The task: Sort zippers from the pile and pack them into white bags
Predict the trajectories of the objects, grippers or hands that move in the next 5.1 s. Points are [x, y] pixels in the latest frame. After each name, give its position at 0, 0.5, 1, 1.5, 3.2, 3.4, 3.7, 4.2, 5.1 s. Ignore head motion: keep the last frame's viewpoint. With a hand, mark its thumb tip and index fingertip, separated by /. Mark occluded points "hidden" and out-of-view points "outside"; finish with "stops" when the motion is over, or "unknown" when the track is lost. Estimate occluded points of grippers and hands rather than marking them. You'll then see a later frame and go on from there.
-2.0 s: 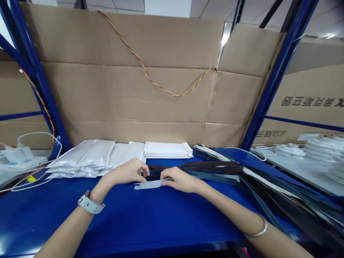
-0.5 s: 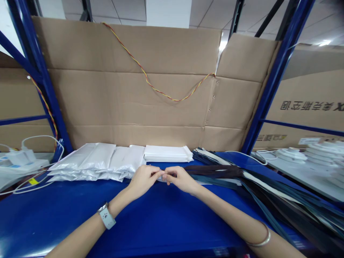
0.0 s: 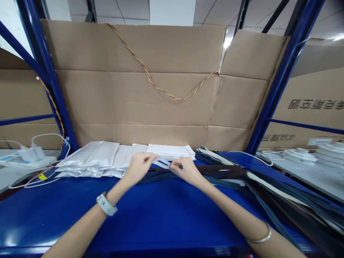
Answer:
light grey zipper: [167, 164] [151, 147] [160, 168] [157, 165] [170, 159] [165, 167] [161, 191] stops
navy blue zipper: hidden [179, 172] [179, 172] [179, 172] [179, 172] [179, 172] [179, 172] [181, 171] [162, 173]
left hand: [155, 156]/[151, 165] [108, 141]/[106, 147] [150, 156]/[149, 160] [166, 176]/[166, 180] unknown
right hand: [172, 167]/[171, 171] [197, 155]/[196, 158] [177, 168]/[175, 172] [172, 177]/[171, 172] [226, 150]/[223, 150] [222, 158]/[217, 158] [212, 167]/[207, 165] [187, 167]/[185, 166] [163, 175]/[163, 176]

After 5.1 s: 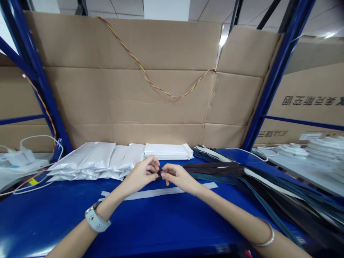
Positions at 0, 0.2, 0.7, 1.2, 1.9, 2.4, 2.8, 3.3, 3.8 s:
navy blue zipper: [161, 173] [161, 173] [163, 174] [173, 163] [169, 170] [165, 169] [164, 164] [166, 162] [166, 192]
left hand: [158, 176]/[159, 168] [164, 178]/[162, 169] [162, 170]/[159, 174] [146, 154]/[143, 160] [123, 145]/[120, 143] [164, 175]/[164, 177] [149, 164]/[148, 166] [113, 167]/[110, 171] [126, 180]/[128, 182]
right hand: [162, 175]/[161, 176] [162, 175]/[163, 175] [164, 177]/[163, 177] [177, 166]/[177, 169] [184, 166]/[185, 168] [171, 173]/[167, 168] [182, 162]/[176, 154] [216, 151]/[209, 145] [187, 166]/[184, 164]

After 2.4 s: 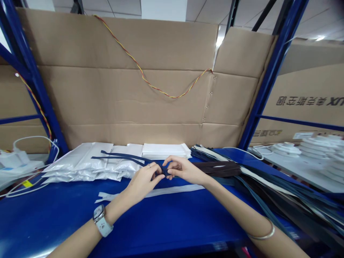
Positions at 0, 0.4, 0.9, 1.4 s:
navy blue zipper: [163, 169] [162, 164] [164, 162] [164, 192]
left hand: [162, 175]/[162, 177] [147, 165]/[146, 167] [111, 168]/[108, 172] [124, 180]/[126, 183]
right hand: [168, 173]/[165, 168] [179, 162]/[174, 154] [213, 151]/[206, 145] [185, 166]/[182, 164]

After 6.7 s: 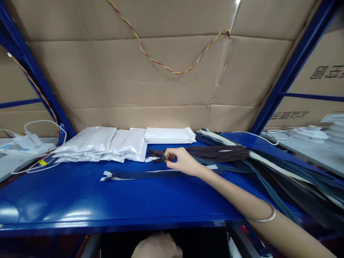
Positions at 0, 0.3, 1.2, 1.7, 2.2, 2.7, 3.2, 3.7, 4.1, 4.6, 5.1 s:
dark teal zipper: [167, 159] [164, 162] [165, 159] [175, 141] [166, 138] [167, 148] [162, 144] [161, 155] [153, 149] [154, 150] [160, 146]
left hand: outside [170, 199]/[176, 211] [158, 154]/[157, 159] [120, 131]/[119, 141] [106, 130]/[108, 139] [116, 133]/[117, 142] [102, 136]/[101, 142] [157, 150]/[155, 156] [161, 160]/[159, 164] [160, 160]/[157, 165] [139, 152]/[139, 153]
right hand: [169, 162]/[168, 163] [166, 166]/[165, 167] [160, 160]/[162, 164] [189, 145]/[188, 147] [204, 141]/[205, 144] [195, 143]/[195, 146] [197, 146]/[198, 149] [168, 156]/[171, 158] [163, 159]/[160, 162] [164, 161]/[157, 158] [189, 138]/[182, 130]

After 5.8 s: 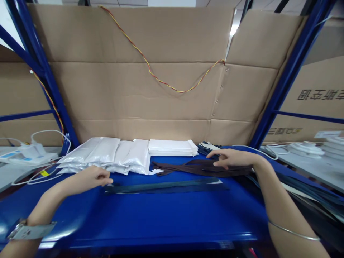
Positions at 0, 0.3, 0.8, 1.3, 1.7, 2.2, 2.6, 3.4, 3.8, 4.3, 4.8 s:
dark brown zipper: hidden [203, 170] [189, 168] [187, 163] [183, 151] [165, 169] [166, 170] [173, 171] [170, 155] [169, 169] [173, 168]
left hand: [113, 179]/[104, 186] [139, 156]/[134, 161] [151, 159]/[152, 163] [156, 160]/[159, 151] [156, 152]/[158, 162] [157, 152]/[157, 166] [160, 155]/[157, 161] [169, 164]/[169, 170] [107, 131]/[106, 134] [118, 133]/[114, 131] [172, 172]/[171, 176]
right hand: [217, 163]/[210, 159] [188, 161]/[186, 159] [176, 168]/[176, 168] [179, 158]/[179, 161] [186, 150]/[184, 153] [176, 173]/[170, 172] [173, 173]/[173, 172] [169, 172]/[171, 176] [183, 162]/[185, 165] [181, 167]/[181, 170] [177, 172]/[177, 165]

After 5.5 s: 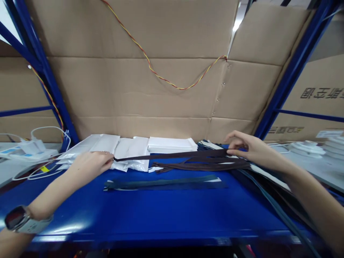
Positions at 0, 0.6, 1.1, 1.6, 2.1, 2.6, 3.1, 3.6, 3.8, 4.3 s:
dark brown zipper: [172, 156] [168, 184] stops
dark brown zipper: [196, 166] [196, 166] [176, 166] [172, 166] [171, 158] [167, 156] [166, 164] [168, 146] [160, 145] [168, 156]
right hand: [227, 151]/[225, 143] [206, 165]/[203, 164] [172, 168]/[171, 166] [172, 166]/[171, 166] [175, 157]/[176, 161] [172, 157]/[173, 156] [166, 165]/[165, 167] [192, 151]/[191, 154] [190, 152]/[189, 154] [176, 158]/[175, 153]

